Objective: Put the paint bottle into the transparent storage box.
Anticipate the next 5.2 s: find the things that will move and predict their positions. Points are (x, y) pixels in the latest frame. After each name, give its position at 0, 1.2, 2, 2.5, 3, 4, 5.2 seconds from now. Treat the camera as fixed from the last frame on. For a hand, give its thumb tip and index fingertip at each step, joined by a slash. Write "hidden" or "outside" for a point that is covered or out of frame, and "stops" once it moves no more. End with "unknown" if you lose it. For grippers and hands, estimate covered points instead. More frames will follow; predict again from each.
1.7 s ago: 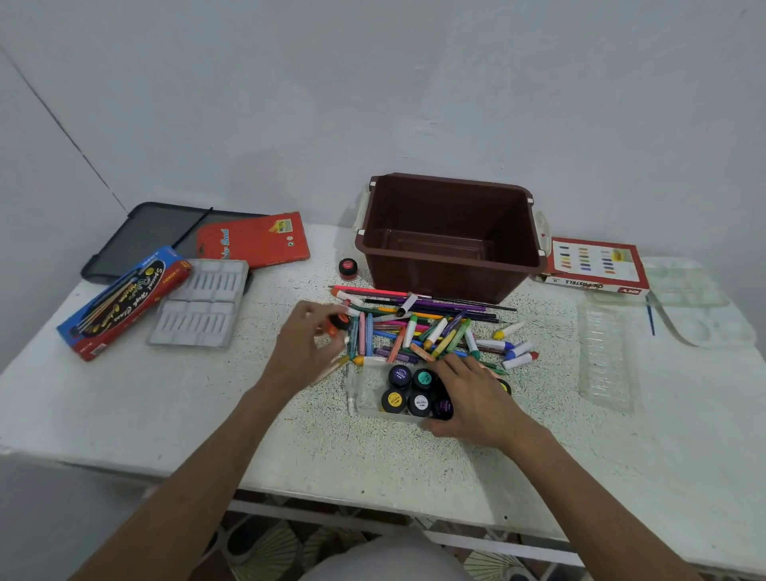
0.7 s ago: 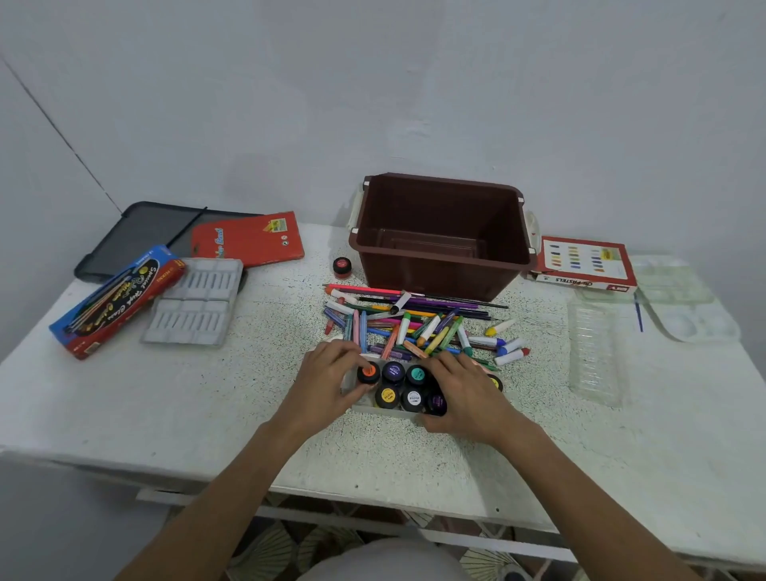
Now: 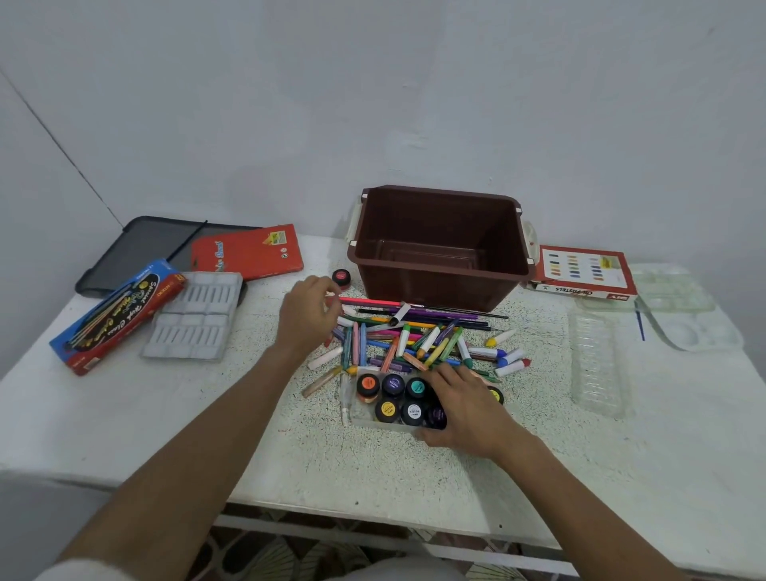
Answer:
red paint bottle: (341, 279) (344, 339) (367, 403) stops
left hand: (336, 295)/(336, 291) (348, 349)/(347, 326) (369, 417)/(371, 397) (364, 418)/(364, 400) (369, 413)/(367, 402) (374, 383)/(377, 364) (364, 400)/(369, 388)
right hand: (410, 429)/(416, 367) (411, 428)/(416, 367) (411, 431)/(418, 370) (412, 431)/(417, 369) (411, 430)/(418, 369) (413, 431)/(417, 369) (395, 391)/(391, 386)

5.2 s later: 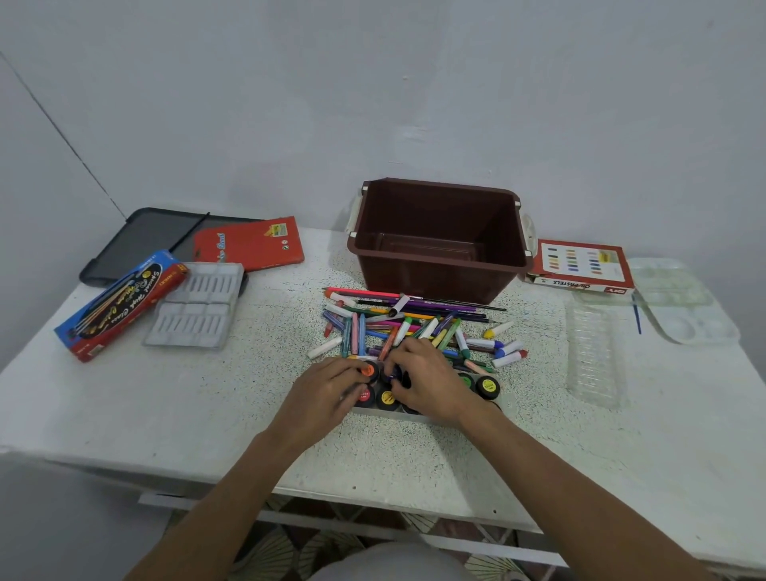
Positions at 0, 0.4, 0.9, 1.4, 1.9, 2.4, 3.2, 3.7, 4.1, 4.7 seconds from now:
left hand: (362, 388)/(367, 377) (367, 391)/(373, 376) (381, 407)/(388, 389) (383, 407)/(392, 380) (386, 406)/(395, 379) (400, 409)/(410, 375) (406, 411)/(415, 382) (405, 411)/(416, 380) (407, 411)/(416, 380) (429, 414)/(438, 376)
right hand: (393, 380)/(390, 375) (402, 376)/(395, 364) (411, 379)/(405, 366) (413, 389)/(414, 379) (411, 409)/(412, 398) (438, 399)/(440, 390) (438, 411)/(444, 409) (442, 387)/(443, 373) (437, 386)/(436, 378) (466, 389)/(466, 376)

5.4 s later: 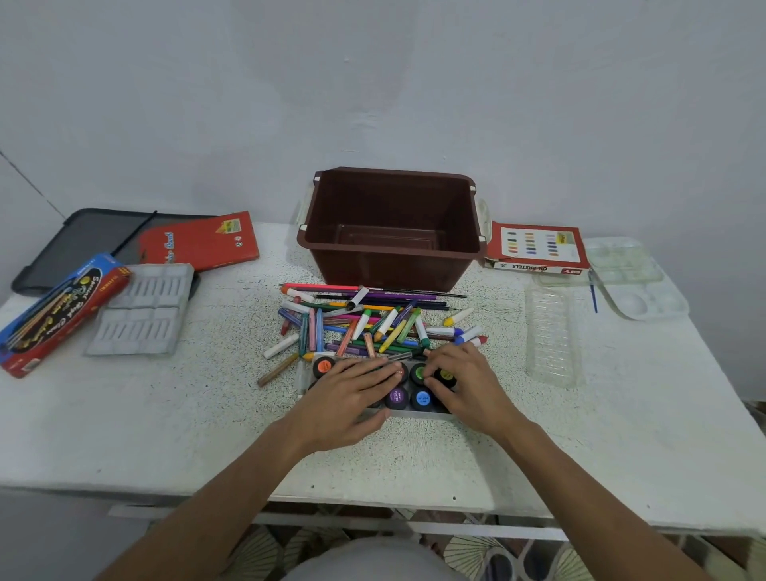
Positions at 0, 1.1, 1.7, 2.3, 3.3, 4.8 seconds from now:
left hand: (390, 408)/(398, 369) (398, 423)/(409, 380) (403, 430)/(416, 382) (411, 429)/(421, 380) (392, 424)/(383, 364) (411, 370)/(408, 339)
right hand: (425, 380)/(424, 374) (436, 397)/(439, 390) (443, 406)/(446, 397) (445, 385)/(441, 374) (416, 417)/(424, 368) (453, 372)/(460, 332)

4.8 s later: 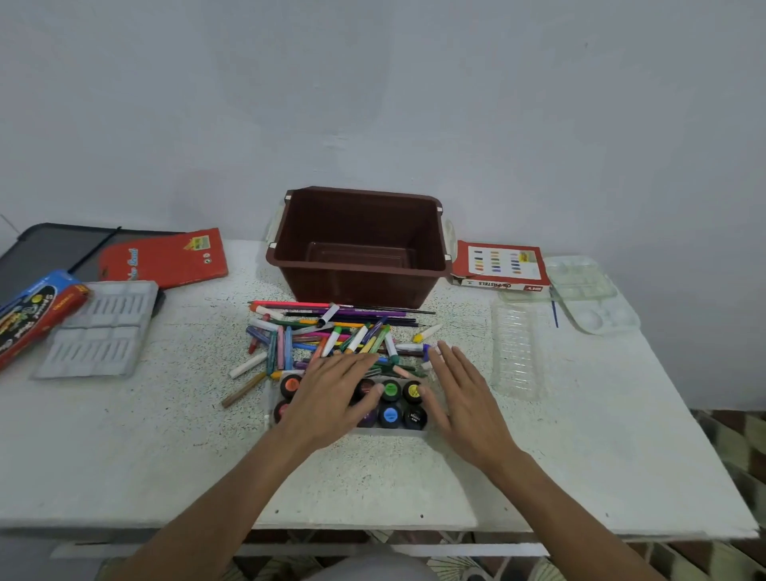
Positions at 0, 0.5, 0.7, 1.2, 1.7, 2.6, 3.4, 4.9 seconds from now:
transparent box lid with tape: (582, 281) (582, 281) (582, 281) (582, 281) (582, 281) (600, 297) (452, 347) (352, 385)
left hand: (379, 386)/(377, 355) (295, 355)/(299, 342) (290, 345)/(298, 333) (450, 308)/(456, 304) (517, 299)/(507, 292) (521, 288)/(517, 290) (380, 334)/(386, 334) (271, 373)/(270, 365)
right hand: (420, 387)/(428, 347) (363, 349)/(365, 320) (354, 336)/(357, 311) (500, 303)/(497, 296) (592, 282)/(586, 281) (640, 286)/(643, 280) (534, 347)/(529, 333) (434, 378)/(429, 376)

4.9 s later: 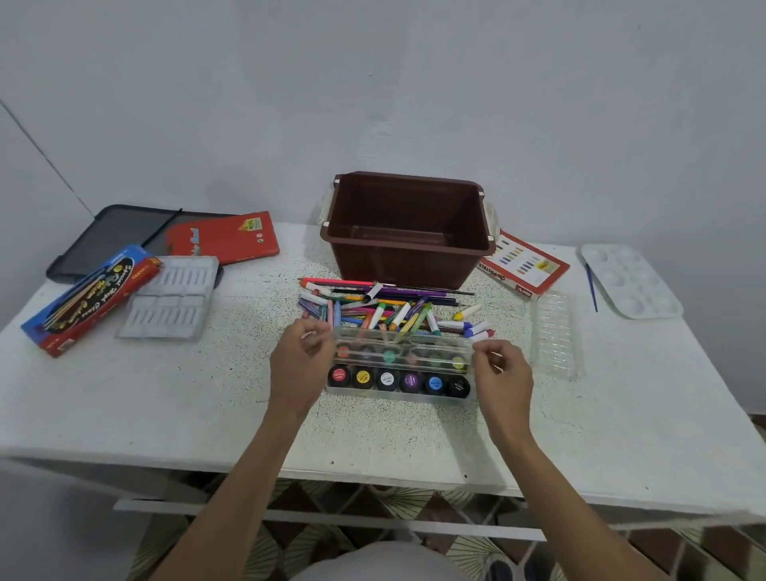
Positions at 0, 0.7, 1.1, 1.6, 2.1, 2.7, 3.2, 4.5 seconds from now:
transparent box lid with tape: (401, 352) (399, 364) stops
left hand: (328, 337)/(328, 330) (332, 361)/(336, 332) (341, 369)/(344, 338) (415, 382)/(409, 347) (412, 399)/(408, 345) (412, 398)/(409, 344) (359, 347)/(350, 330) (366, 398)/(373, 333)
right hand: (479, 349)/(474, 346) (457, 379)/(454, 364) (454, 385)/(454, 368) (453, 382)/(452, 368) (456, 378)/(480, 359) (462, 384)/(457, 379) (420, 394)/(430, 351) (421, 399)/(413, 342)

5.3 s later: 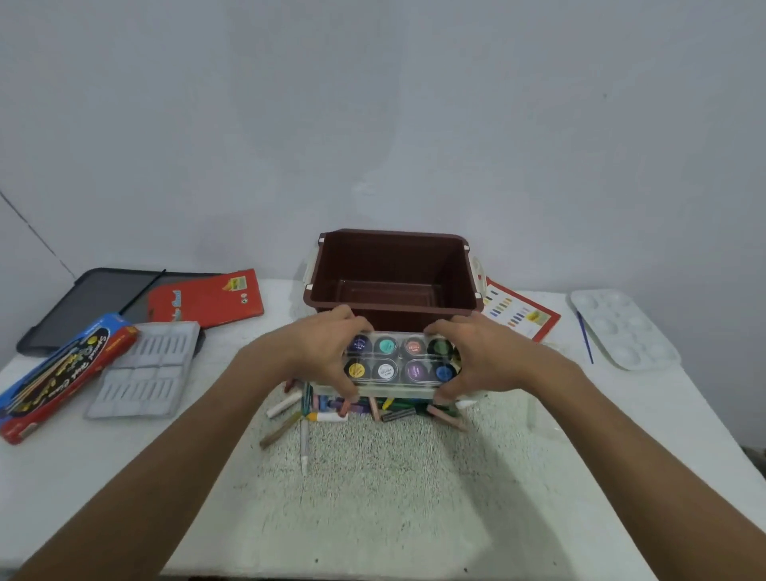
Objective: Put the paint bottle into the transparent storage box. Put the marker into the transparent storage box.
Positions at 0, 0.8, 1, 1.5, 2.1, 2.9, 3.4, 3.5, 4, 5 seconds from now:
transparent paint storage box: (400, 364) (392, 261) (392, 281) (389, 293) (388, 290) (401, 290) stops
transparent box lid with tape: (400, 358) (392, 252) (391, 274) (389, 287) (387, 286) (401, 289) stops
clear ribbed plastic tray: (545, 413) (545, 413) (545, 413) (545, 413) (545, 413) (545, 413) (545, 413) (545, 413) (545, 413) (477, 422)
left hand: (364, 397)/(375, 329) (366, 293)/(373, 244) (364, 308)/(373, 272) (370, 309)/(373, 285) (369, 299)/(367, 290) (385, 263)/(392, 265) (464, 303)/(473, 296) (501, 334)/(510, 327) (510, 394)/(495, 366) (439, 401)/(456, 392)
right hand: (430, 391)/(421, 323) (414, 292)/(413, 241) (415, 309)/(411, 272) (413, 312)/(404, 290) (421, 295)/(405, 289) (467, 267)/(453, 262) (529, 307)/(515, 303) (560, 328)/(544, 323) (545, 381)/(540, 361) (523, 388)/(519, 388)

